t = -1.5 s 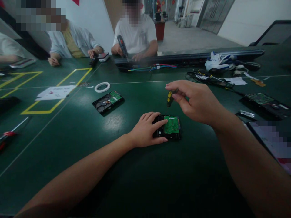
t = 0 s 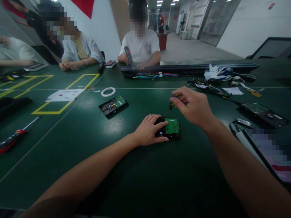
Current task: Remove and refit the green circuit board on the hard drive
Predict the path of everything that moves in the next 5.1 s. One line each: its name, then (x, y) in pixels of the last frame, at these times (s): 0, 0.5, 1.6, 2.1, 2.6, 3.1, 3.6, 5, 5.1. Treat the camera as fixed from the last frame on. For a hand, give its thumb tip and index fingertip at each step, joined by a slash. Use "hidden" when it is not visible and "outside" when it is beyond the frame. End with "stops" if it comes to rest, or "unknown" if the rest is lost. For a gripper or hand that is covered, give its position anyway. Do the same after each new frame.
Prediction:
right hand: (173, 99)/(172, 95) (176, 98)/(173, 92) (174, 96)/(173, 92) (173, 97)/(177, 95) (176, 99)/(174, 94) (172, 98)/(176, 95) (177, 95)/(174, 94) (176, 96)/(168, 91) (175, 96)/(167, 91)

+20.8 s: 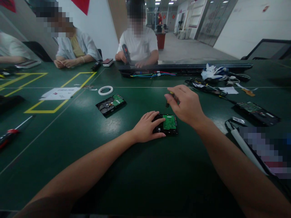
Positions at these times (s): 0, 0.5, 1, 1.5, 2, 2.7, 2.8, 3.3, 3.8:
right hand: (167, 97)/(166, 92) (168, 97)/(168, 93) (168, 98)/(169, 93) (168, 96)/(173, 96) (171, 96)/(168, 93) (170, 97)/(168, 94) (171, 97)/(166, 94) (170, 97)/(167, 95) (169, 97)/(165, 92)

